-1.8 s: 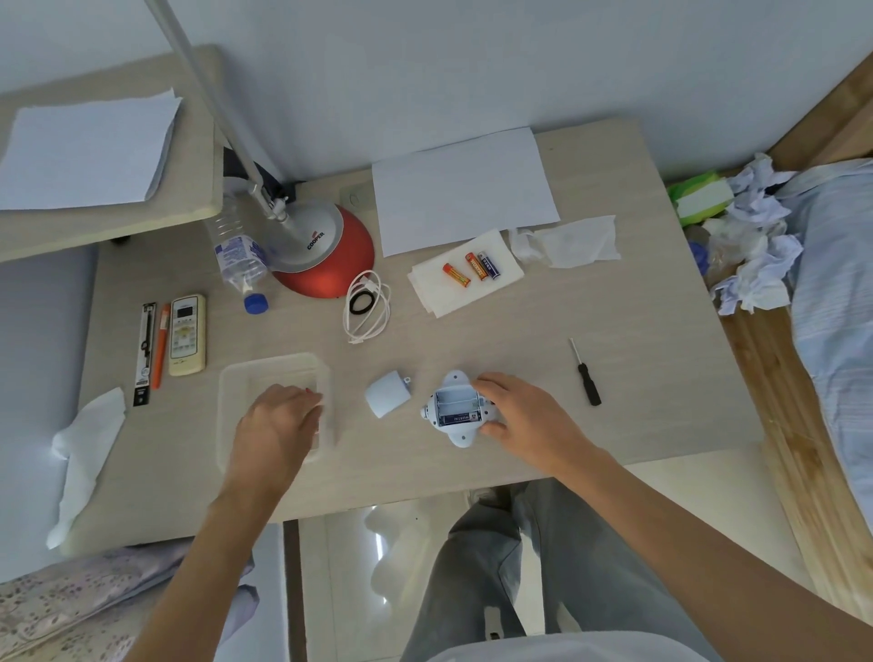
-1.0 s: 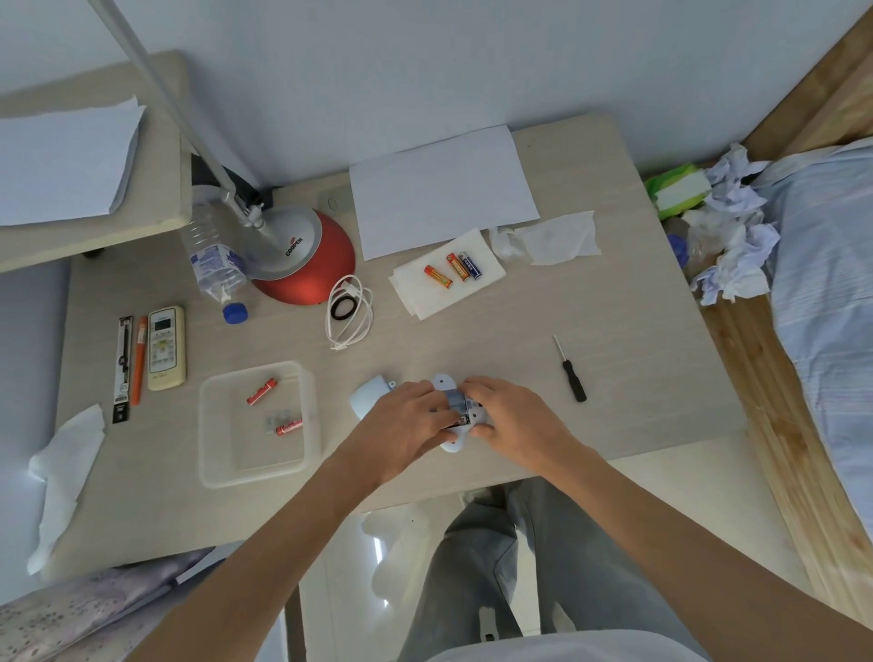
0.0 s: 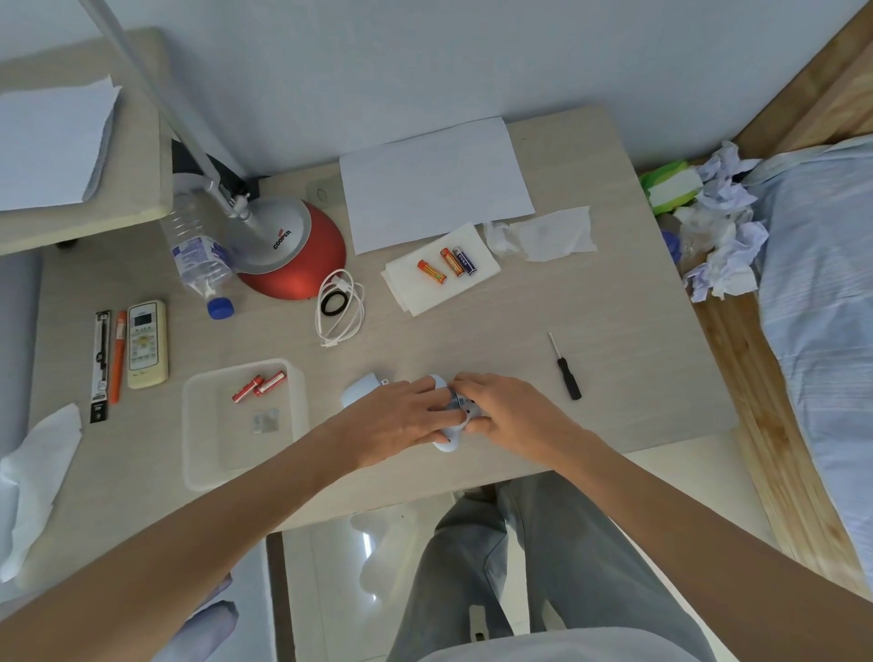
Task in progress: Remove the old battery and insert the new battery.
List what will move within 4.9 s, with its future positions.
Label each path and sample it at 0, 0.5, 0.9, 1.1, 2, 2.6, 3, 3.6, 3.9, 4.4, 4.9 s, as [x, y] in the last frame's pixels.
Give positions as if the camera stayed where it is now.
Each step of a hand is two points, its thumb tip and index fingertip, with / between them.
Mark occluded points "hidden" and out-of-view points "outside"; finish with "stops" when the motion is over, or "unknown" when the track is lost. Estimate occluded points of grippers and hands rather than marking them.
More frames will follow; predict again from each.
dark blue battery: hidden hidden hidden hidden [443, 421] [263, 412] [267, 428] stops
orange battery: [431, 270] [431, 270] [431, 270] [431, 270] [431, 270] [431, 270] [431, 270] [431, 270] [431, 270] [426, 263] [430, 360]
left hand: [438, 429]/[452, 418] [436, 437]/[459, 415] [439, 439]/[460, 415] [441, 434]/[458, 416] [456, 425]/[453, 412] [275, 410]/[271, 399] [277, 435]/[278, 426] [367, 321]/[355, 305] [443, 284]/[419, 268] [433, 284]/[423, 262] [426, 378]/[432, 353]

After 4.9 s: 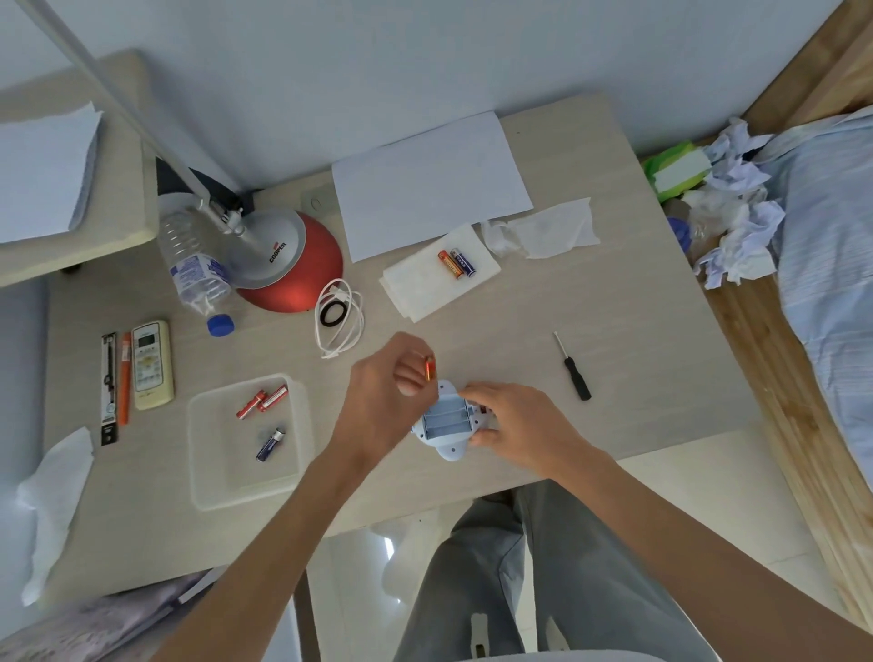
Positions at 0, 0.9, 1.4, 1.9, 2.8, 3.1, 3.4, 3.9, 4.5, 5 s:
orange battery: [430, 369] [448, 402] [451, 405] [446, 408] [448, 409] [452, 411] [453, 418] stops
orange battery: [450, 263] [450, 263] [450, 263] [450, 263] [450, 263] [450, 263] [450, 263] [450, 267] [418, 400] [438, 428]
left hand: [428, 386]/[431, 361] [443, 404]/[450, 392] [441, 409]/[453, 394] [450, 413]/[449, 399] [448, 410]/[447, 407] [445, 399]/[434, 394] [428, 300]/[413, 287] [465, 281]/[445, 260] [444, 406]/[431, 403] [442, 436]/[439, 426]

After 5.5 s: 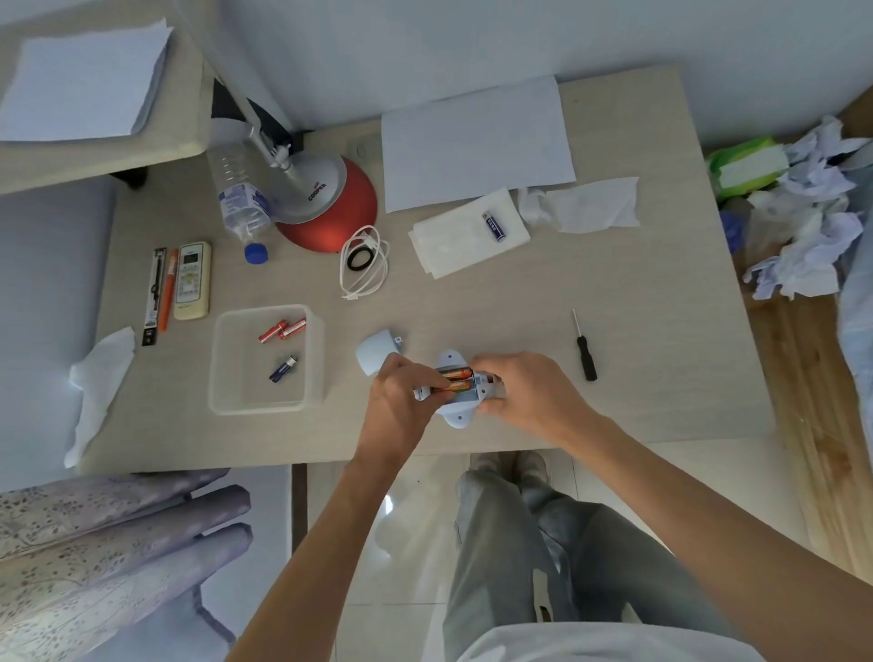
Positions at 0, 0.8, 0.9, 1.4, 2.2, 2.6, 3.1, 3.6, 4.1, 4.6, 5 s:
dark blue battery: [494, 227] [494, 227] [494, 227] [494, 227] [496, 229] [484, 284] [449, 357] [447, 391] [450, 394] [446, 402] [449, 402]
left hand: [449, 397]/[444, 380] [449, 395]/[447, 385] [449, 395]/[447, 385] [457, 321]/[453, 303] [507, 247]/[493, 223] [478, 301]/[488, 272] [448, 372]/[450, 353] [456, 398]/[457, 383] [467, 396]/[462, 384] stops

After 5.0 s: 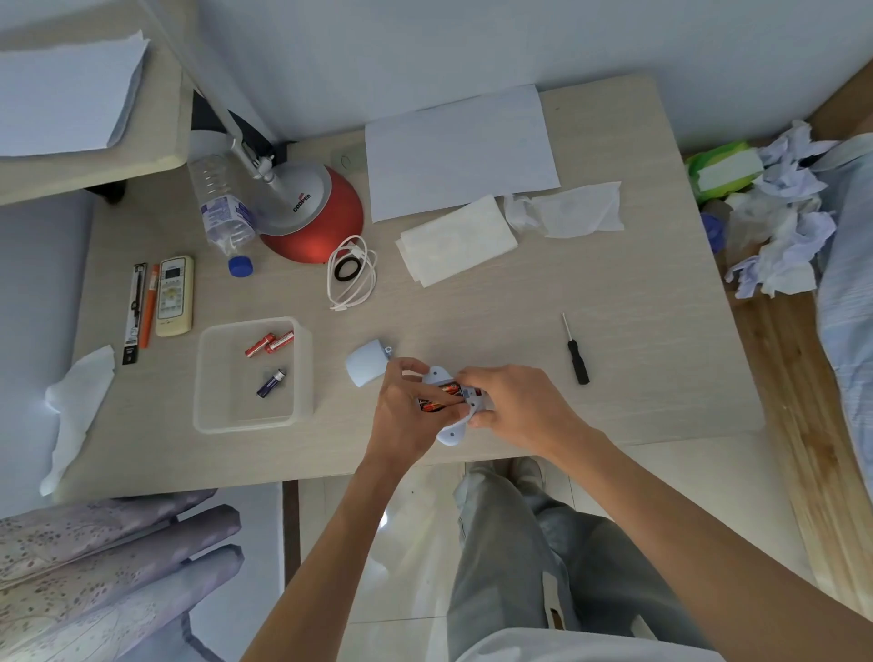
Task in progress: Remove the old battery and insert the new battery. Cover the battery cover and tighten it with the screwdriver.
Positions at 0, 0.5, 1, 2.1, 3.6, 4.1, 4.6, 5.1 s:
light blue battery cover: [367, 362] [367, 362] [367, 362] [448, 386] [442, 406] [436, 408] [438, 411] [445, 406]
left hand: [465, 405]/[458, 393] [461, 413]/[458, 404] [441, 405]/[434, 377] [455, 401]/[444, 359] [448, 432]/[430, 383] [447, 434]/[432, 380] [457, 439]/[436, 385] [463, 429]/[442, 380]
right hand: [456, 414]/[454, 379] [461, 412]/[454, 377] [464, 413]/[457, 377] [472, 416]/[463, 381] [459, 435]/[452, 377] [453, 397]/[444, 387] [455, 401]/[455, 401] [531, 349]/[538, 347]

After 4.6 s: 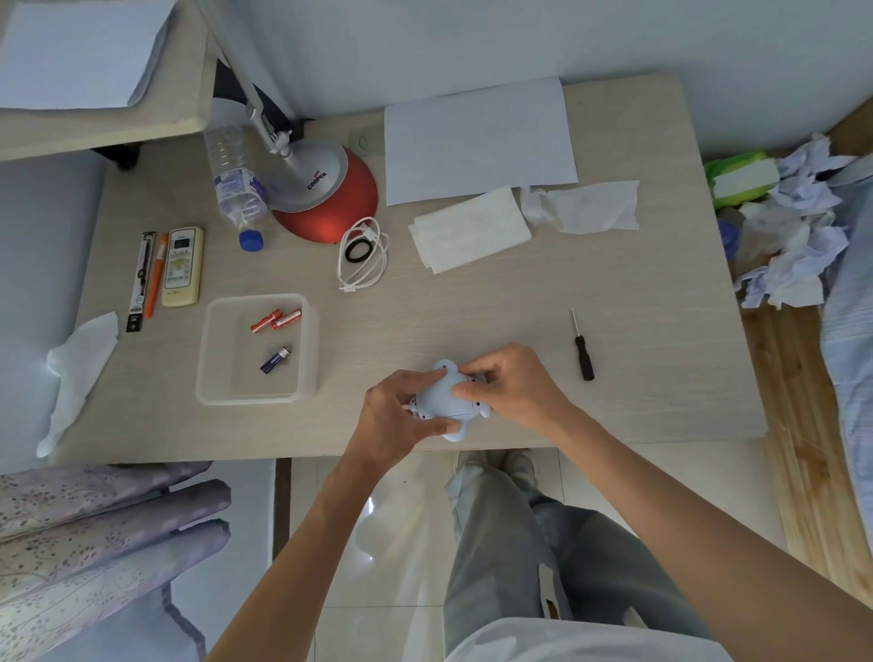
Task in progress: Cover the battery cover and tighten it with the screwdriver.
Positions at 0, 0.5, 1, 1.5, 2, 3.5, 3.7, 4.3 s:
light blue plastic toy: [447, 400] [454, 397] [455, 396] [461, 395] stops
light blue battery cover: [442, 397] [450, 395] [451, 395] [455, 394] stops
small black screwdriver: [582, 351] [582, 351] [568, 375] [534, 422] [521, 416] [532, 403] [530, 403] [543, 400]
left hand: [459, 426]/[441, 372] [466, 417]/[447, 368] [469, 416]/[449, 367] [473, 416]/[451, 365] [474, 415]/[449, 364] [482, 411]/[450, 360] stops
right hand: [459, 389]/[460, 389] [539, 342]/[546, 340] [554, 357]/[561, 363] [518, 375]/[519, 382] [507, 372]/[519, 382] [507, 379]/[525, 384] stops

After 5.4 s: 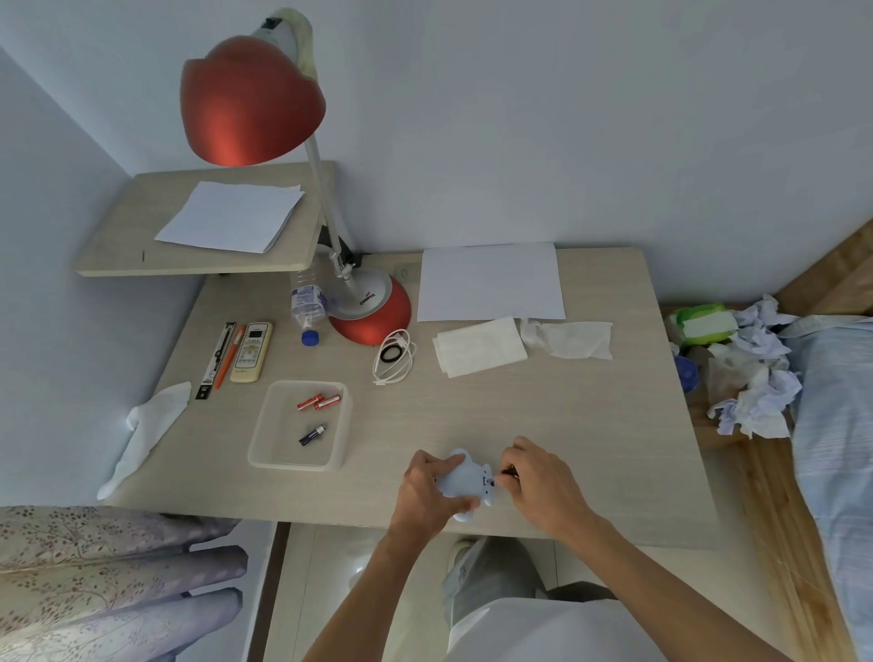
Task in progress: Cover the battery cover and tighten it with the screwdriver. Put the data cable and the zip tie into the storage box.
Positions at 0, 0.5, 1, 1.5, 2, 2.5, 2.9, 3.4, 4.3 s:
light blue plastic toy: [467, 482] [464, 480] [460, 481] [458, 481] [476, 434] [476, 432] [466, 427] stops
light blue battery cover: [462, 479] [460, 478] [456, 478] [454, 479] [472, 432] [472, 430] [463, 425] stops
small black screwdriver: [507, 472] [504, 476] [545, 443] [565, 440] [566, 444] [566, 446] [565, 463] stops
left hand: [478, 500]/[458, 452] [477, 500]/[453, 453] [469, 501]/[449, 457] [465, 504]/[448, 457] [482, 459]/[469, 418] [482, 454]/[468, 416] [452, 440]/[438, 400] [397, 384]/[398, 324] [395, 396]/[409, 341]
right hand: [499, 474]/[509, 476] [498, 480]/[500, 476] [538, 446]/[542, 443] [567, 446]/[568, 451] [559, 444]/[563, 455] [559, 444]/[565, 455] [559, 441]/[574, 445] [493, 396]/[500, 393] [432, 378]/[430, 378]

